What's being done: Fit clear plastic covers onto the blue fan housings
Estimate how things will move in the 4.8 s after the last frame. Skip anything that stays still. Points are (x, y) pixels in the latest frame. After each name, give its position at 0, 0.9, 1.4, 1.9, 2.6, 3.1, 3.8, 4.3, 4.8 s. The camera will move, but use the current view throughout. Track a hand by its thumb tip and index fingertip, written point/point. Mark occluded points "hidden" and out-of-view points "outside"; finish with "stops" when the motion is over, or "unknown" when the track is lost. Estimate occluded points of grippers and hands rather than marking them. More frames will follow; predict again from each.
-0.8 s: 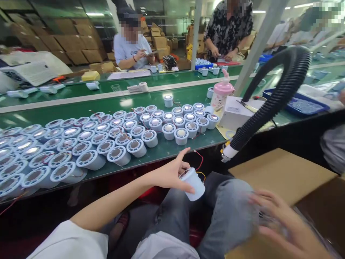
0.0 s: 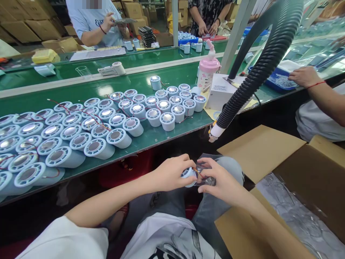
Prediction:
light blue cylindrical fan housing: (189, 176) (189, 178) (189, 183) (194, 180) (197, 183) (197, 185) (196, 188) (197, 191) (198, 191)
clear plastic cover: (208, 181) (205, 181) (203, 187) (206, 182) (210, 183) (211, 186) (212, 190) stops
left hand: (195, 178)/(195, 173) (199, 198)/(197, 169) (197, 205)/(195, 171) (197, 191)/(195, 166) (198, 207)/(202, 165) (197, 210)/(203, 168) (195, 219)/(201, 169) (194, 220)/(201, 172) (193, 222)/(203, 174)
right hand: (200, 186)/(197, 185) (199, 179)/(194, 176) (200, 184)/(205, 192) (207, 194)/(200, 176) (210, 193)/(205, 172) (211, 185)/(205, 172) (212, 202)/(207, 177) (211, 182)/(206, 182) (208, 171)/(207, 205)

